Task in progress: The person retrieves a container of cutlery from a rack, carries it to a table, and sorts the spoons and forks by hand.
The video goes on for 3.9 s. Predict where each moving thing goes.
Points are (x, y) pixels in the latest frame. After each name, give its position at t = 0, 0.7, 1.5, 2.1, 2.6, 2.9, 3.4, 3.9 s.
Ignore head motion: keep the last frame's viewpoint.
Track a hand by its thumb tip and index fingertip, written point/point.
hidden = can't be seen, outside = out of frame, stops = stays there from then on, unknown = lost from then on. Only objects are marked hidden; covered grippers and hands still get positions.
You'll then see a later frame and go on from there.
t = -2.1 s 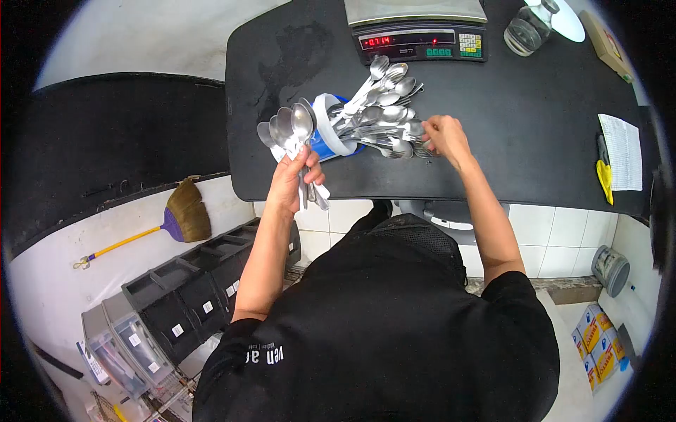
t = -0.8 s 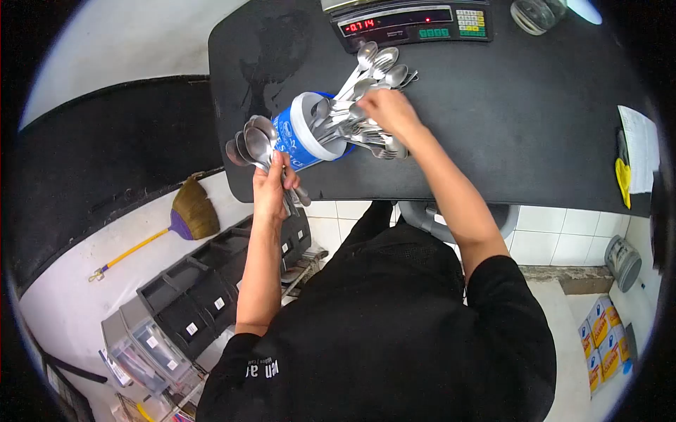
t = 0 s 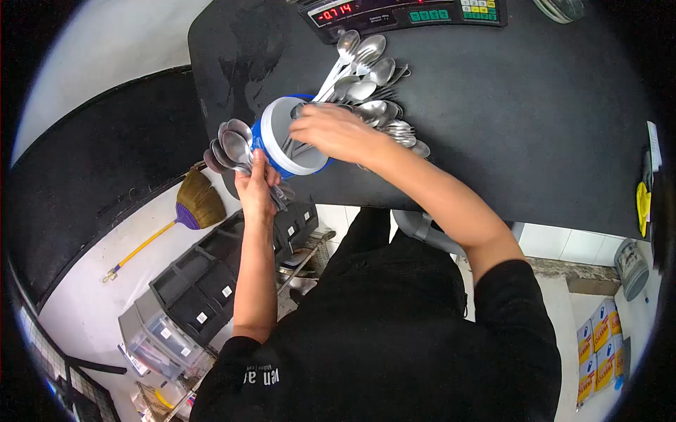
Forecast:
right hand: (310, 142)/(303, 137) (266, 158)/(261, 153) (335, 135)/(331, 132) (316, 111)/(318, 116) (344, 149)/(338, 144) (335, 133)/(326, 129) (367, 174)/(394, 169) (404, 176)/(400, 177)

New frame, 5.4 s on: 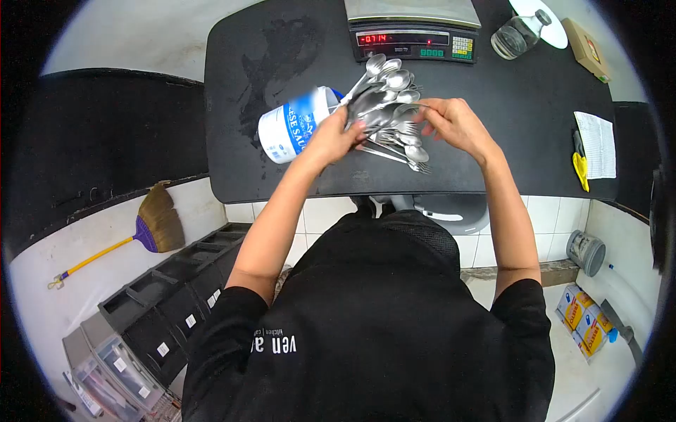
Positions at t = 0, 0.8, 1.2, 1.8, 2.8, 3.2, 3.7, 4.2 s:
bunch of metal spoons: (361, 113) (303, 108) (305, 109) (305, 108) (304, 107) (310, 102) stops
metal spoon: hidden hidden (400, 157) (420, 181) hidden hidden hidden hidden
left hand: (366, 122)/(355, 122) (314, 110)/(308, 116) (316, 111)/(309, 117) (316, 111)/(310, 118) (320, 112)/(311, 116) (329, 109)/(322, 112) stops
right hand: (424, 113)/(418, 110) (399, 122)/(404, 124) (414, 170)/(427, 160) (450, 192)/(448, 187) (389, 86)/(391, 85) (405, 74)/(405, 71) (413, 65)/(414, 65) (394, 76)/(395, 70)

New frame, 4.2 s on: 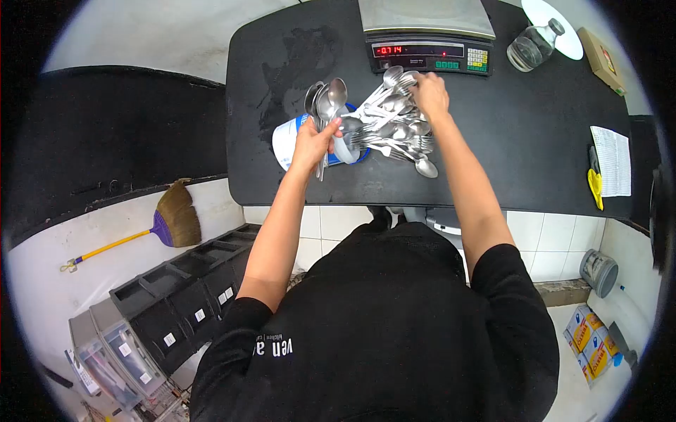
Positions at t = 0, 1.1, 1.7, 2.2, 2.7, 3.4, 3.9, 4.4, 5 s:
bunch of metal spoons: (325, 114) (337, 174) (370, 169) (316, 142) (358, 162) (295, 137) (301, 131) (312, 125) (314, 129)
metal spoon: hidden hidden (413, 112) (410, 109) (378, 178) hidden hidden hidden hidden
left hand: (339, 121)/(335, 123) (352, 176)/(357, 182) (378, 173)/(374, 180) (331, 145)/(334, 149) (371, 168)/(371, 169) (306, 131)/(309, 140) (315, 126)/(315, 136) (326, 127)/(325, 135) (327, 127)/(330, 135)
right hand: (408, 88)/(410, 83) (448, 134)/(448, 132) (436, 114)/(442, 113) (440, 103)/(439, 103) (399, 143)/(401, 145) (422, 113)/(421, 114) (432, 92)/(431, 91) (375, 115)/(375, 111) (409, 112)/(408, 107)

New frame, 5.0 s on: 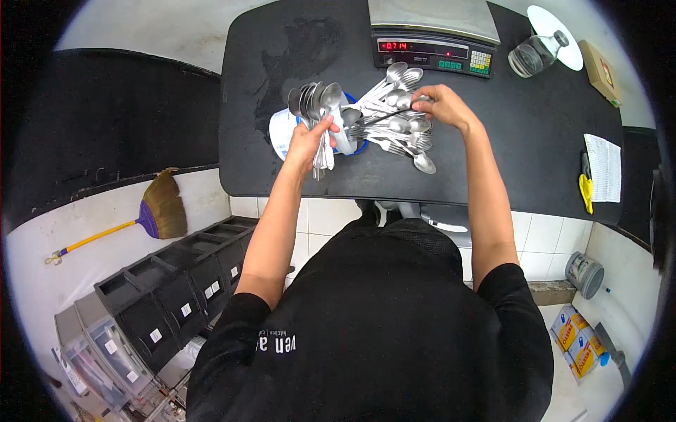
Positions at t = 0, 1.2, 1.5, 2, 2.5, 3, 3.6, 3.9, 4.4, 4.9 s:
bunch of metal spoons: (317, 118) (317, 113) (318, 112) (322, 114) (320, 109) (322, 108) (321, 109) (322, 108) (320, 108) (356, 110)
metal spoon: hidden hidden hidden (406, 149) (434, 138) hidden hidden hidden hidden hidden
metal spoon: hidden hidden hidden hidden hidden hidden (412, 123) (424, 116) (404, 104) (369, 121)
left hand: (331, 117)/(333, 125) (332, 114)/(334, 121) (333, 114)/(333, 119) (330, 111)/(331, 117) (335, 111)/(335, 118) (336, 110)/(337, 117) (337, 113)/(334, 113) (336, 111)/(336, 115) (335, 112)/(334, 116) (369, 114)/(371, 121)
right hand: (414, 107)/(413, 102) (452, 130)/(451, 129) (386, 118)/(391, 118) (416, 171)/(423, 161) (458, 140)/(455, 140) (381, 113)/(379, 107) (437, 121)/(440, 119) (453, 111)/(454, 108) (435, 95)/(432, 95) (403, 83)/(403, 87)

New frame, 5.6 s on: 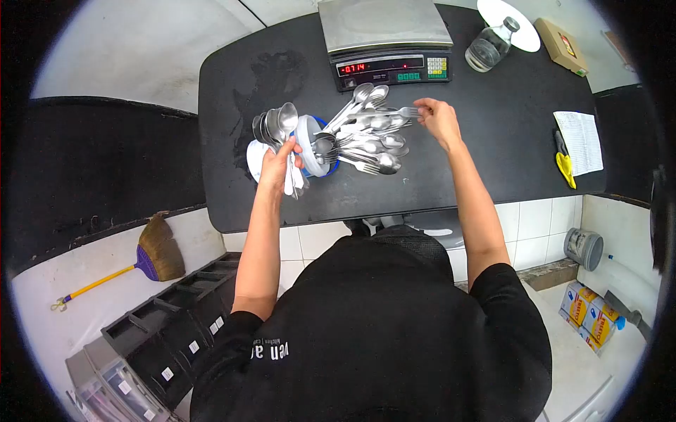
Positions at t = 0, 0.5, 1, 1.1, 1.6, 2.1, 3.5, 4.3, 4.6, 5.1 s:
bunch of metal spoons: (280, 138) (288, 138) (289, 138) (293, 136) (328, 142) (313, 143) (338, 148) (305, 144) (331, 146) (315, 155)
metal spoon: hidden hidden hidden hidden hidden hidden hidden (393, 126) (354, 154) hidden
left hand: (293, 138)/(295, 142) (299, 138)/(301, 143) (303, 138)/(305, 141) (305, 137)/(308, 139) (343, 144)/(344, 148) (325, 142)/(330, 145) (351, 150)/(354, 158) (316, 144)/(322, 145) (342, 148)/(346, 149) (322, 156)/(329, 156)
right hand: (422, 110)/(416, 102) (360, 125)/(357, 117) (410, 128)/(413, 128) (412, 125)/(412, 125) (364, 115)/(365, 114) (409, 120)/(410, 118) (367, 121)/(368, 119) (418, 117)/(418, 117) (363, 128)/(366, 122) (399, 135)/(403, 135)

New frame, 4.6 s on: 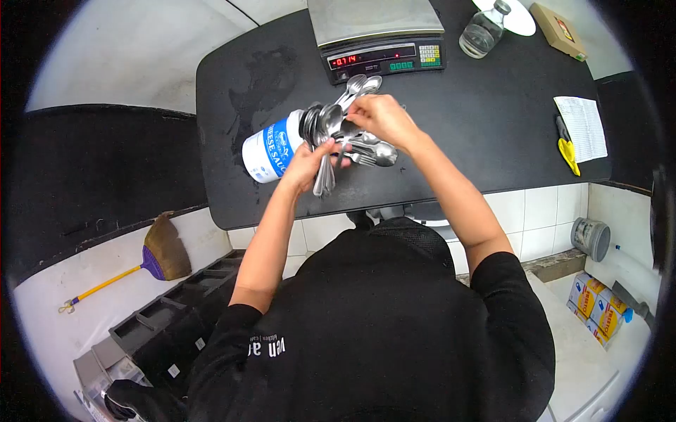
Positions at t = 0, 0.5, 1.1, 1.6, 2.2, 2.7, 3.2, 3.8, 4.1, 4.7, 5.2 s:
bunch of metal spoons: (321, 138) (305, 147) (327, 152) (309, 154) (323, 151) (301, 151) (301, 142) (288, 139) (282, 142) (317, 140) (270, 135)
left hand: (332, 139)/(338, 141) (312, 148)/(320, 148) (340, 150)/(347, 153) (326, 163)/(326, 151) (336, 148)/(340, 154) (316, 156)/(318, 152) (318, 143)/(323, 138) (305, 147)/(305, 151) (300, 146)/(300, 150) (335, 148)/(337, 138) (290, 141)/(289, 142)
right hand: (351, 118)/(354, 112) (393, 125)/(398, 125) (350, 123)/(354, 119) (396, 124)/(402, 125) (341, 124)/(346, 119) (372, 139)/(367, 130) (385, 114)/(379, 111) (356, 150)/(362, 139) (384, 168)/(385, 162) (362, 137)/(363, 131) (366, 163)/(367, 139)

